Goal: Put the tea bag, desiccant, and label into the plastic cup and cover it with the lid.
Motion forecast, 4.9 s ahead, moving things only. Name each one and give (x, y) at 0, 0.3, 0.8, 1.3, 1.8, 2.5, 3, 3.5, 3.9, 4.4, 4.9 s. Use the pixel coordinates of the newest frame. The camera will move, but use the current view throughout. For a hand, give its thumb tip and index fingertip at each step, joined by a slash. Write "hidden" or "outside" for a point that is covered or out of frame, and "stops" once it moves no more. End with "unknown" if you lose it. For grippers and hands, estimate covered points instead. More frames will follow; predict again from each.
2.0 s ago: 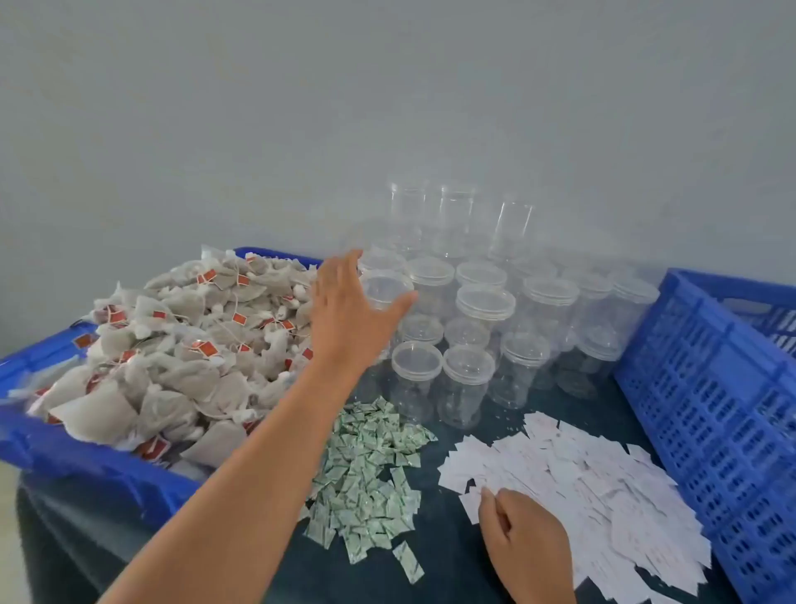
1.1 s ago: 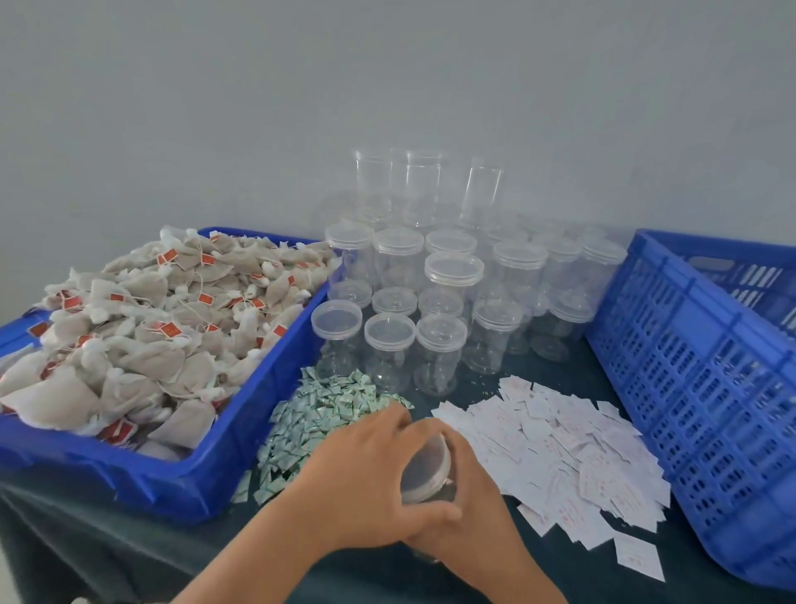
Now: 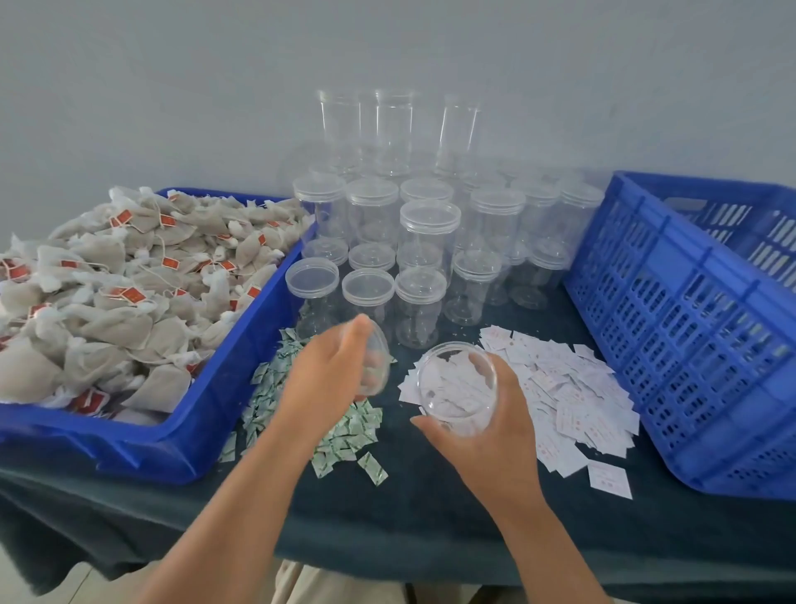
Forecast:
clear plastic cup: (456, 392) (452, 404) (348, 385) (305, 405) (333, 404) (379, 398) (384, 393) (385, 402) (390, 407) (389, 413) (431, 421)
clear round plastic lid: (371, 357) (385, 376) (405, 402) (422, 423) stops
bunch of white tea bags: hidden hidden hidden (144, 321) (225, 260) (345, 353) (318, 262) (203, 314) hidden hidden hidden
white tea bag with red tag: hidden hidden hidden hidden hidden (358, 381) (386, 414) (388, 411) (392, 413) (395, 425) (430, 435)
white tea bag with red tag: hidden hidden hidden hidden hidden (326, 382) (295, 487) (295, 487) (303, 460) (374, 405) (417, 418)
left hand: (361, 319)/(374, 347) (404, 389)/(403, 398) (287, 318)/(295, 325) (178, 337)/(165, 309) (220, 215)/(235, 224) (360, 318)/(357, 323) (348, 255)/(330, 271) (246, 312)/(226, 308) (306, 462)/(316, 439) (396, 401)/(389, 398) (351, 357)/(355, 358)
right hand: (412, 427)/(466, 354) (406, 443)/(462, 370) (308, 432)/(353, 346) (264, 456)/(311, 359) (292, 446)/(341, 359) (333, 422)/(378, 359) (340, 417)/(390, 362) (344, 428)/(395, 364) (351, 435)/(402, 363) (338, 444)/(388, 370) (391, 457)/(437, 376)

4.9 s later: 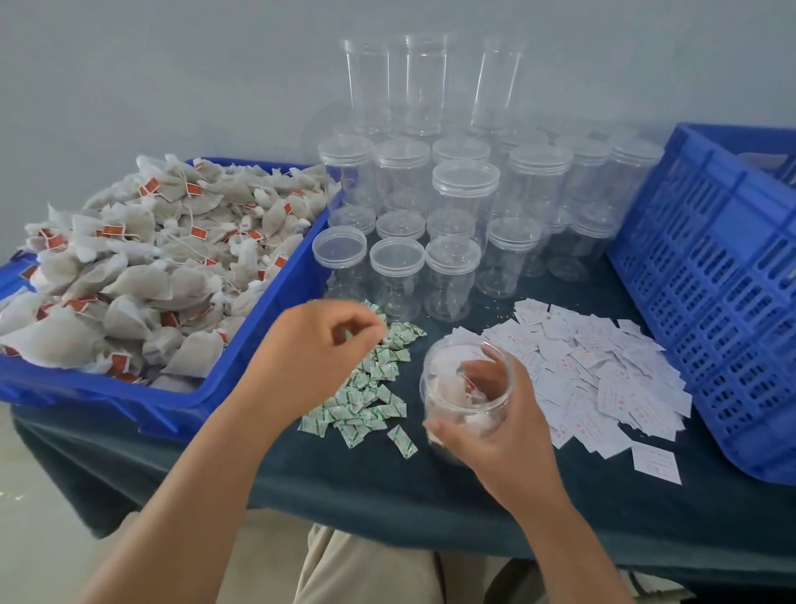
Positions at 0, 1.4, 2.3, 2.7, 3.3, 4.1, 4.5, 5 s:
clear plastic cup: (466, 396) (520, 424) (536, 417) (529, 401) (530, 407) (507, 421) (487, 426) (491, 465)
clear round plastic lid: (455, 398) (455, 398) (455, 398) (455, 398) (455, 398) (434, 343) (502, 394) (513, 416)
white tea bag with red tag: (465, 411) (530, 436) (552, 433) (544, 425) (543, 426) (518, 440) (502, 450) (504, 504)
white tea bag with red tag: (453, 392) (520, 415) (544, 410) (535, 407) (535, 413) (508, 422) (499, 453) (488, 494)
small green desiccant packet: hidden (545, 427) (567, 416) hidden hidden (538, 421) hidden hidden
white paper label: hidden hidden (545, 336) (515, 329) (549, 412) (524, 424) (508, 444) hidden
left hand: (382, 327)/(385, 329) (497, 322)/(488, 342) (536, 318)/(526, 321) (526, 330)/(523, 334) (524, 314)/(525, 327) (416, 322)/(421, 299) (517, 389)/(503, 348) (554, 460)/(553, 402)
right hand: (423, 431)/(473, 350) (479, 452)/(535, 380) (506, 436)/(568, 378) (493, 416)/(565, 369) (492, 429)/(565, 369) (471, 451)/(534, 379) (446, 446)/(493, 387) (474, 458)/(480, 403)

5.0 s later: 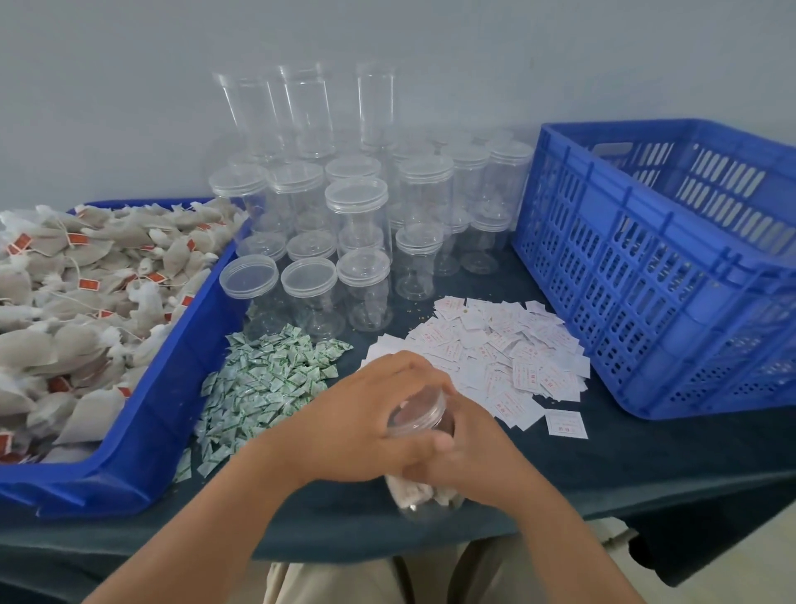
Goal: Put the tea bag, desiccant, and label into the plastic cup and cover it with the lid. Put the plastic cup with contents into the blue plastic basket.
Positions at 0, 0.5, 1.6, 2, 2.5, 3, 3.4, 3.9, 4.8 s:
clear plastic cup: (423, 461) (429, 450) (614, 240) outside hidden hidden hidden (598, 353) (598, 353)
clear round plastic lid: (415, 411) (439, 394) (628, 192) outside hidden hidden hidden hidden hidden
white tea bag with red tag: (425, 494) (427, 484) (560, 299) (778, 179) hidden hidden hidden hidden hidden
left hand: (455, 443)/(455, 390) (488, 403)/(480, 379) (705, 202)/(653, 138) outside/(768, 49) (732, 208)/(723, 225) (727, 213)/(725, 233) (680, 158)/(638, 211) (336, 390)/(339, 398) (270, 310)/(276, 260)
right hand: (392, 458)/(395, 404) (397, 446)/(412, 391) (552, 277)/(584, 156) (751, 135)/outside (722, 248)/(726, 260) (732, 254)/(730, 263) (673, 108)/(654, 124) (349, 387)/(370, 424) (339, 411)/(364, 440)

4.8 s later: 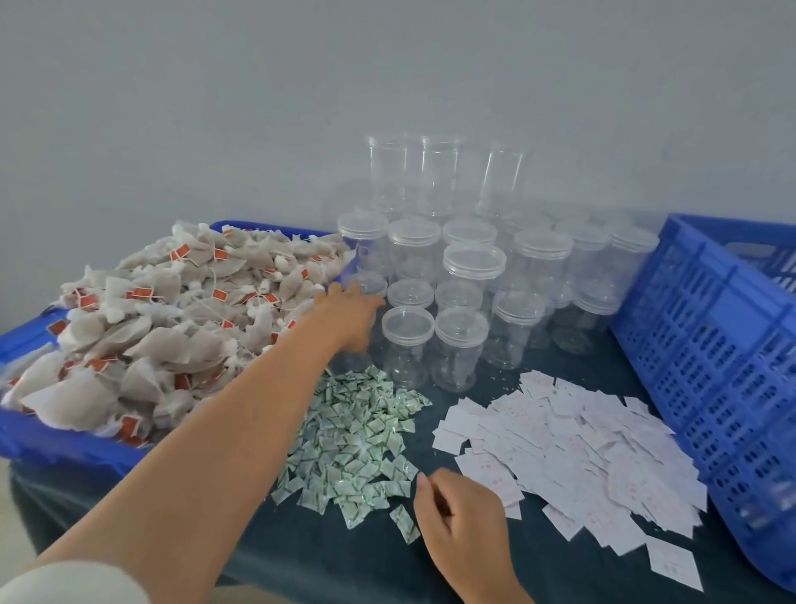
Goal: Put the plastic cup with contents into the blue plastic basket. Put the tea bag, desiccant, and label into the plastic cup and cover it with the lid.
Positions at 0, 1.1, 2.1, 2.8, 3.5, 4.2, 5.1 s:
clear plastic cup: (354, 342) (455, 487) (475, 494) (440, 501) (436, 481) (422, 505) (453, 491)
clear round plastic lid: (353, 311) (450, 447) hidden (431, 437) stops
bunch of white tea bags: hidden hidden hidden (211, 296) (414, 416) (436, 423) (460, 467)
left hand: (363, 350)/(377, 303) (480, 454)/(461, 423) (415, 369)/(410, 377) (222, 302)/(200, 317) (425, 350)/(430, 359) (480, 387)/(444, 391) (481, 441)/(461, 420)
right hand: (422, 477)/(441, 516) (422, 517)/(437, 446) (427, 533)/(483, 445) (389, 546)/(441, 453) (386, 520)/(439, 436) (374, 520)/(424, 437) (407, 505)/(462, 428)

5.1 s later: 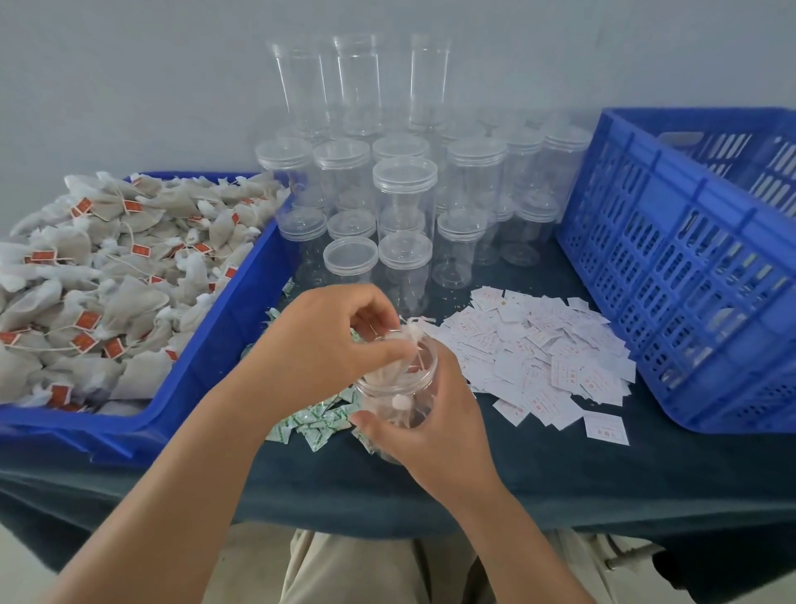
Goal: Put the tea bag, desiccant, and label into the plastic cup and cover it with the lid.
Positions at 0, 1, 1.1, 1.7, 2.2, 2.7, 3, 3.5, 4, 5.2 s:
clear plastic cup: (398, 396) (424, 393) (423, 394) (423, 393) (530, 420) (558, 421) (551, 420) (522, 410) (517, 397) (453, 420)
clear round plastic lid: (391, 362) (391, 362) (391, 362) (391, 362) (391, 362) (391, 362) (391, 362) hidden hidden (444, 406)
bunch of white tea bags: (398, 371) (427, 395) (425, 396) (428, 394) (537, 425) (565, 425) (555, 425) (523, 419) (521, 410) hidden
small green desiccant packet: hidden hidden (323, 355) (422, 378) (516, 413) (549, 414) (543, 411) (523, 405) (501, 399) hidden
white paper label: hidden hidden hidden hidden hidden (517, 354) (509, 339) (508, 340) (522, 429) hidden
left hand: (414, 344)/(396, 329) (331, 361)/(328, 363) (329, 354)/(323, 356) (424, 371)/(419, 367) (452, 355)/(467, 347) (511, 379)/(516, 367) (502, 341)/(497, 349) (501, 322)/(494, 317) (499, 330)/(499, 324) (514, 461)/(487, 357)
right hand: (352, 414)/(400, 338) (381, 430)/(437, 360) (380, 432)/(432, 361) (379, 426)/(428, 356) (480, 452)/(547, 379) (513, 445)/(577, 377) (503, 444)/(566, 376) (478, 427)/(541, 364) (470, 428)/(531, 357) (410, 450)/(436, 381)

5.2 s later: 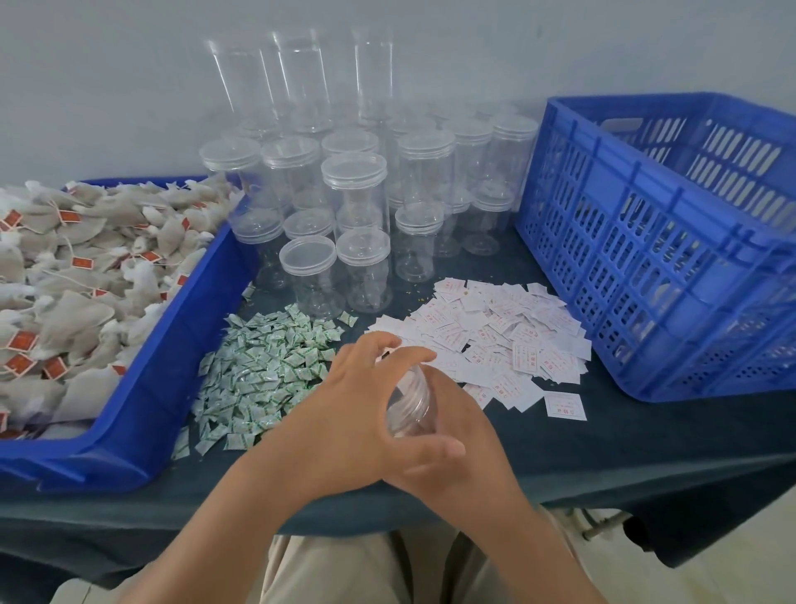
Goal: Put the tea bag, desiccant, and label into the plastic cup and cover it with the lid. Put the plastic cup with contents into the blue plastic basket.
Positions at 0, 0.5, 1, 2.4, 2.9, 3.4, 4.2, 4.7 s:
clear plastic cup: (413, 411) (428, 509) (429, 474) (614, 232) (784, 193) (746, 226) (647, 291) (647, 291)
clear round plastic lid: (405, 399) (412, 455) (424, 419) (653, 165) outside (757, 188) hidden hidden
bunch of white tea bags: hidden (426, 542) (424, 509) (578, 269) (768, 219) hidden hidden hidden
white paper label: hidden (446, 548) (433, 517) (609, 282) hidden hidden hidden hidden
left hand: (465, 445)/(440, 347) (457, 451)/(469, 419) (477, 420)/(472, 386) (618, 313)/(578, 221) (706, 253)/(687, 184) (675, 286)/(669, 254) (618, 317)/(620, 303) (433, 332)/(434, 336)
right hand: (372, 445)/(396, 374) (391, 512)/(380, 422) (395, 469)/(400, 403) (621, 210)/(604, 121) (759, 207)/(788, 169) (715, 219)/(724, 196) (682, 161)/(707, 132) (440, 302)/(469, 348)

